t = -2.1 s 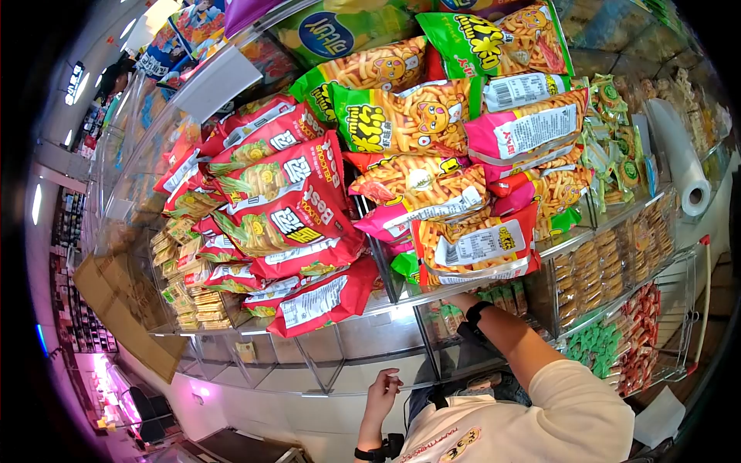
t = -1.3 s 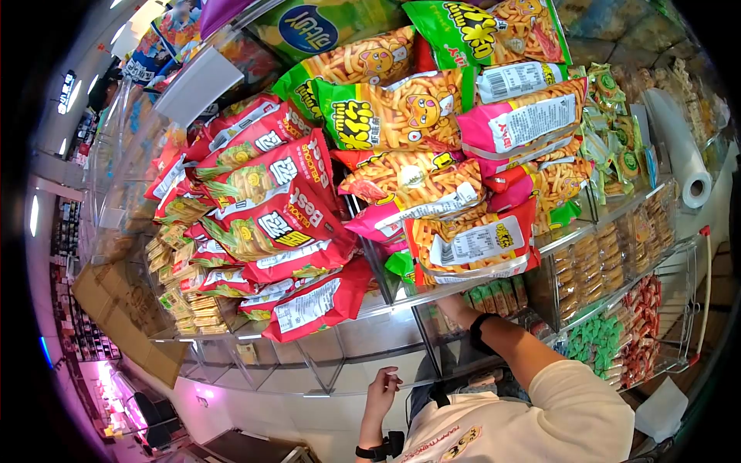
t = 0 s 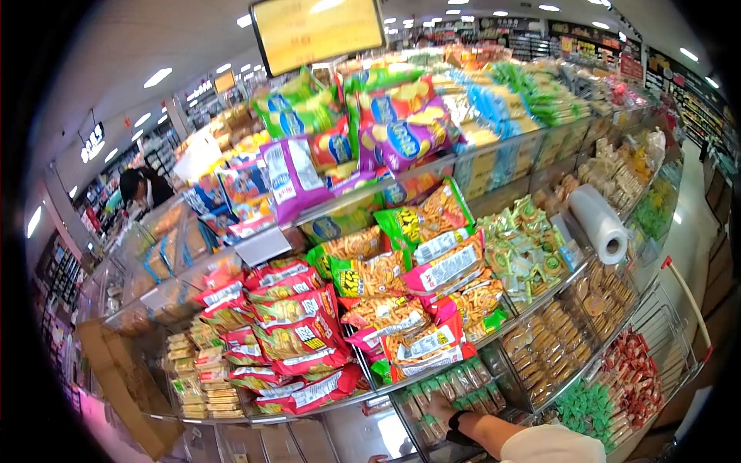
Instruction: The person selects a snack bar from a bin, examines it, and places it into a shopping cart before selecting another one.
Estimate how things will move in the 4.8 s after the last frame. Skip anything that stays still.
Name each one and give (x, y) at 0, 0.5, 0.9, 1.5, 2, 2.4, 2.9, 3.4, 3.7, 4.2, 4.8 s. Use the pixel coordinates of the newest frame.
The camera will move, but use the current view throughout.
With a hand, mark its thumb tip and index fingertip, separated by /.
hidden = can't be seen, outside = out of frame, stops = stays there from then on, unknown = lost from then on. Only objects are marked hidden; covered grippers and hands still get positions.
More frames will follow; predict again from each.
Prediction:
green-ended snack bar: hidden hidden hidden hidden (619, 395) (613, 404) (518, 459) outside outside outside (437, 398)
left hand: (385, 462)/(386, 457) outside outside outside outside outside outside/(500, 458) outside outside outside (438, 420)/(435, 406)
right hand: (422, 406)/(432, 395) outside/(399, 462) outside (596, 411)/(599, 406) (617, 395)/(624, 396) (612, 404)/(613, 404) (530, 459)/(526, 453) outside outside outside (431, 401)/(439, 395)

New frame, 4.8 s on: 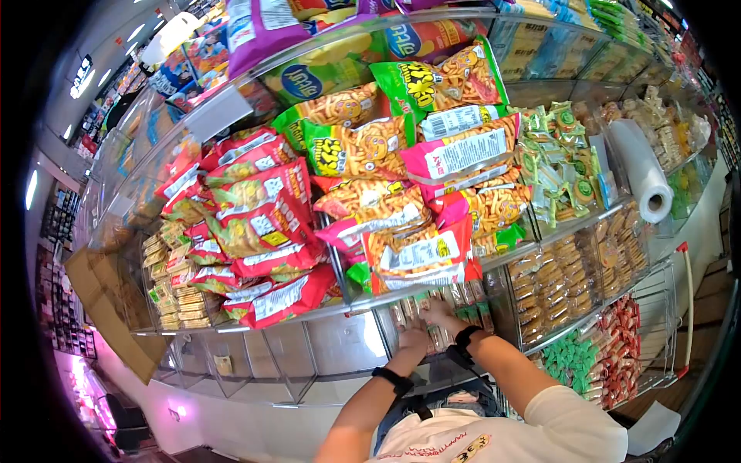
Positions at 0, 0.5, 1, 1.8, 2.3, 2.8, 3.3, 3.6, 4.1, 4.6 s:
left hand: (422, 337)/(420, 319) (417, 338)/(413, 325) (421, 342)/(416, 333) (408, 312)/(411, 312) (418, 329)/(411, 320) (410, 374)/(413, 362) (365, 397)/(366, 384) (391, 402)/(396, 392) (384, 424)/(382, 410) (404, 432)/(400, 420)
right hand: (417, 312)/(427, 305) (422, 321)/(425, 312) (424, 310)/(427, 302) (430, 317)/(432, 310) (414, 307)/(415, 299) (425, 326)/(432, 320) (503, 399)/(508, 393) (538, 406)/(542, 402) (590, 368)/(594, 367) (596, 362)/(595, 360)

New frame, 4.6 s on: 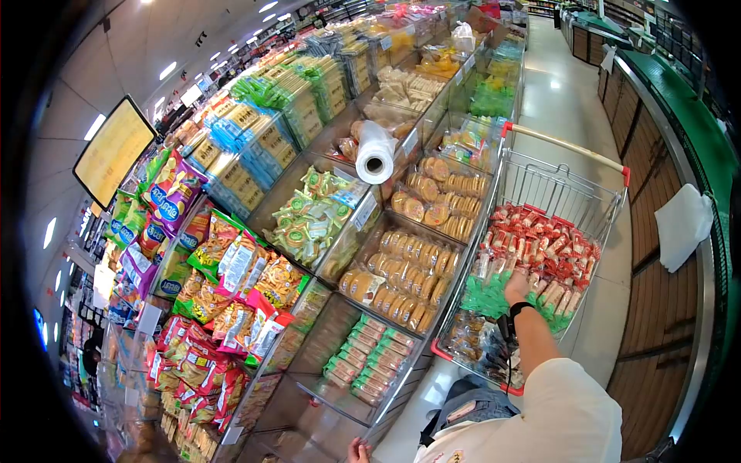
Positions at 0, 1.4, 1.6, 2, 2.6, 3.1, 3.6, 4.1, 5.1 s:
green-ended snack bar: (520, 279) (306, 446) (310, 447) (343, 461) (347, 358) (352, 363) hidden hidden hidden
left hand: (362, 446)/(358, 440) (298, 446)/(298, 435) (305, 446)/(304, 434) (343, 445)/(352, 438) (334, 426)/(338, 421) (339, 402)/(338, 396) (352, 377)/(343, 370) (348, 376)/(343, 370) (339, 431)/(336, 422)
right hand: (515, 280)/(514, 279) (336, 452)/(333, 450) (339, 460)/(334, 457) (350, 451)/(330, 446) (351, 367)/(356, 355) (346, 360)/(349, 357) (346, 361)/(348, 358) (340, 362)/(342, 358) (391, 376)/(392, 367)

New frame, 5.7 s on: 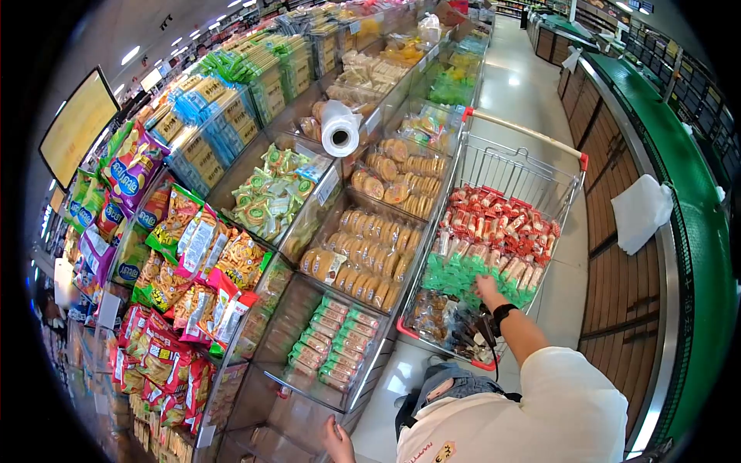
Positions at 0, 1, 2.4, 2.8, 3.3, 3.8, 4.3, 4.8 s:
green-ended snack bar: (491, 277) (476, 269) (316, 426) (320, 387) (322, 339) hidden hidden hidden
left hand: (340, 426)/(330, 418) (363, 417)/(357, 408) (329, 441)/(323, 436) (330, 402)/(322, 400) (329, 358)/(319, 346) stops
right hand: (476, 277)/(479, 280) (466, 269)/(462, 275) (312, 406)/(321, 407) (322, 388)/(323, 383) (324, 338)/(331, 331) (310, 329)/(318, 329) (324, 339)/(329, 336) (319, 339)/(323, 339)

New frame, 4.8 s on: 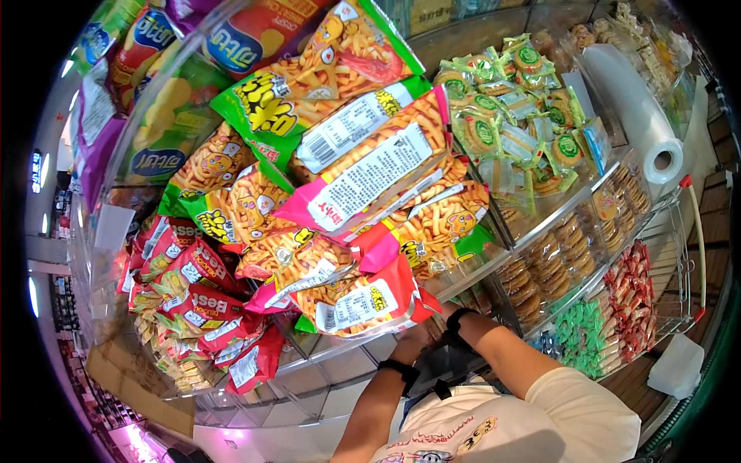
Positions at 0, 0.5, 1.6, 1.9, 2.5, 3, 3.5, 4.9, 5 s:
green-ended snack bar: hidden hidden (590, 325) (590, 325) (592, 333) (537, 363) (430, 419) (439, 343) (440, 325)
left hand: (426, 320)/(424, 303) (398, 391)/(393, 374) (396, 431)/(394, 422) (423, 444)/(417, 435) (451, 441)/(452, 432) (470, 438)/(472, 427) outside (421, 402)/(420, 399) (425, 382)/(423, 378)
right hand: (422, 295)/(426, 295) (432, 303)/(437, 299) (566, 361)/(567, 361) (599, 352)/(598, 353) (602, 346)/(598, 346) (562, 423)/(558, 421) outside (432, 381)/(431, 372) (434, 350)/(434, 345)

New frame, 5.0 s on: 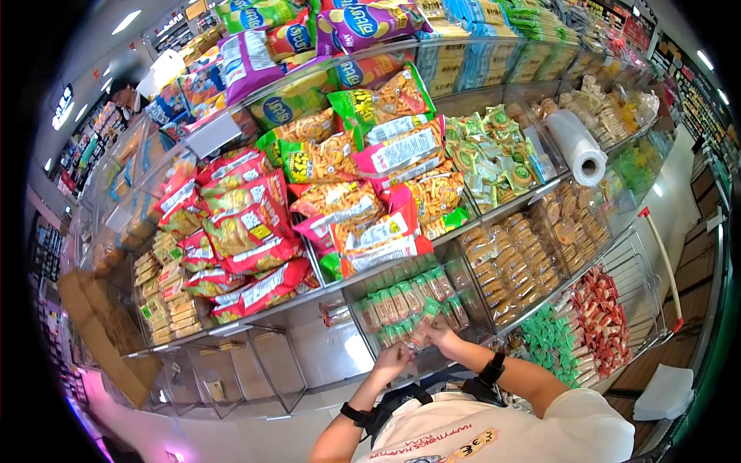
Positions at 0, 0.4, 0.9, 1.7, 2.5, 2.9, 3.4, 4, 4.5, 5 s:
left hand: (411, 352)/(409, 351) (423, 312)/(422, 302) (407, 315)/(407, 309) (407, 324)/(408, 308) (395, 331)/(395, 310) (400, 324)/(396, 310) (407, 344)/(406, 326) (392, 395)/(396, 380) (423, 415)/(422, 403) (450, 418)/(455, 405)
right hand: (421, 325)/(421, 324) (425, 295)/(432, 294) (427, 293)/(426, 297) (410, 291)/(408, 293) (419, 310)/(409, 296) (416, 310)/(406, 297) (437, 330)/(431, 319) (528, 395)/(530, 389) (581, 386)/(585, 380) (590, 371)/(591, 366)

